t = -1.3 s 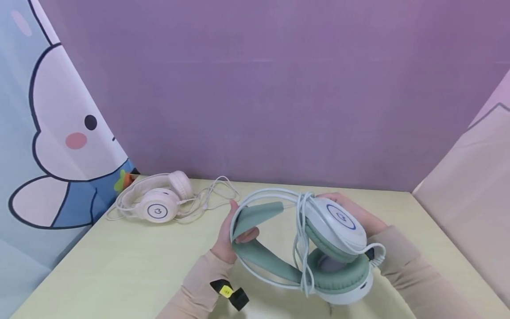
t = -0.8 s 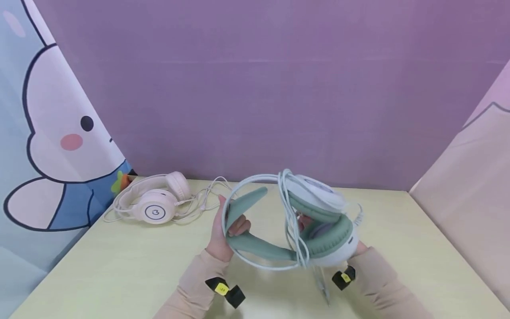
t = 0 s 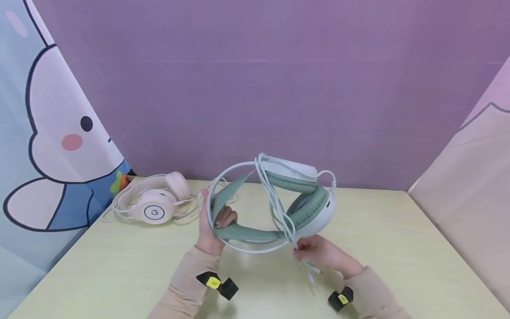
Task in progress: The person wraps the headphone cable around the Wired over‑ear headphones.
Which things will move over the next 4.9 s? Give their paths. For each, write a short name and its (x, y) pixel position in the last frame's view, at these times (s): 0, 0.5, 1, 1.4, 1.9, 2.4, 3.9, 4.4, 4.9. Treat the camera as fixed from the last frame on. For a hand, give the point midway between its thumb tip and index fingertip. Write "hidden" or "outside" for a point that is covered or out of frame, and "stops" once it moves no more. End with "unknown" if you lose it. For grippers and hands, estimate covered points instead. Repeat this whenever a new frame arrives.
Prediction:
mint green wired headphones: (275, 204) (268, 198) (264, 198) (271, 203) (281, 209) (285, 211) (352, 252) (364, 248) (359, 248)
left hand: (205, 199) (202, 194) (202, 192) (211, 193) (222, 205) (229, 206) (307, 272) (318, 256) (321, 265)
right hand: (294, 255) (293, 254) (298, 257) (297, 262) (298, 248) (302, 234) unknown

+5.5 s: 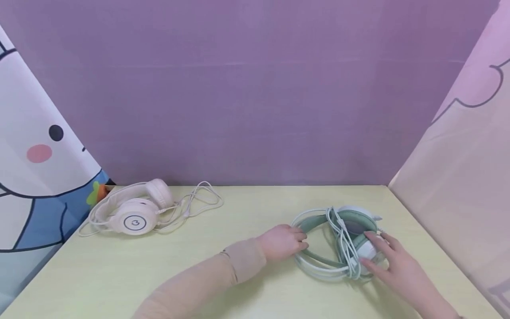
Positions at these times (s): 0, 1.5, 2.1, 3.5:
mint green wired headphones: (341, 243) (347, 205) stops
left hand: (301, 247) (314, 218) (297, 221) (242, 243)
right hand: (363, 247) (363, 204) (363, 204) (336, 242)

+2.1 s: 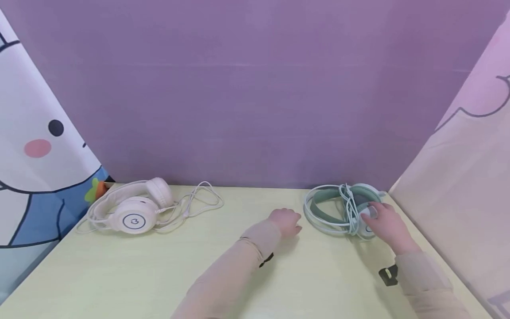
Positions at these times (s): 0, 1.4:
left hand: (298, 225) (243, 246)
right hand: (365, 209) (338, 247)

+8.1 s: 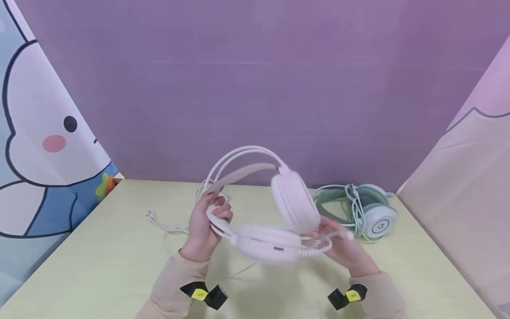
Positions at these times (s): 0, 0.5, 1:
white wired headphones: (265, 211) (250, 195) hidden
right hand: (310, 221) (254, 251) unknown

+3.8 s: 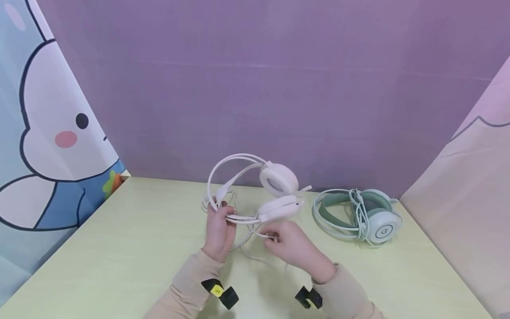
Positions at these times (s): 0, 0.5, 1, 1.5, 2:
white wired headphones: (257, 191) (267, 195) (266, 197) (270, 202) (269, 201)
left hand: (224, 202) (233, 204) stops
right hand: (262, 239) (284, 220) (298, 223) (314, 218) (316, 220)

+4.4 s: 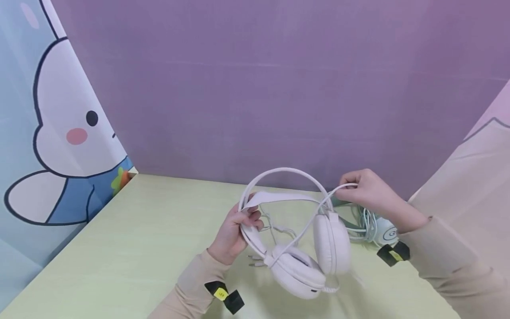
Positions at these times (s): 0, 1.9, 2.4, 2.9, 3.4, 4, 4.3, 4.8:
white wired headphones: (298, 236) (288, 211) (288, 207) (285, 203) (280, 198) (273, 193) (273, 195) (275, 199)
left hand: (254, 212) (241, 211) (243, 211) (241, 210) (238, 207) (239, 206) (239, 206) (239, 211)
right hand: (340, 197) (301, 194) unknown

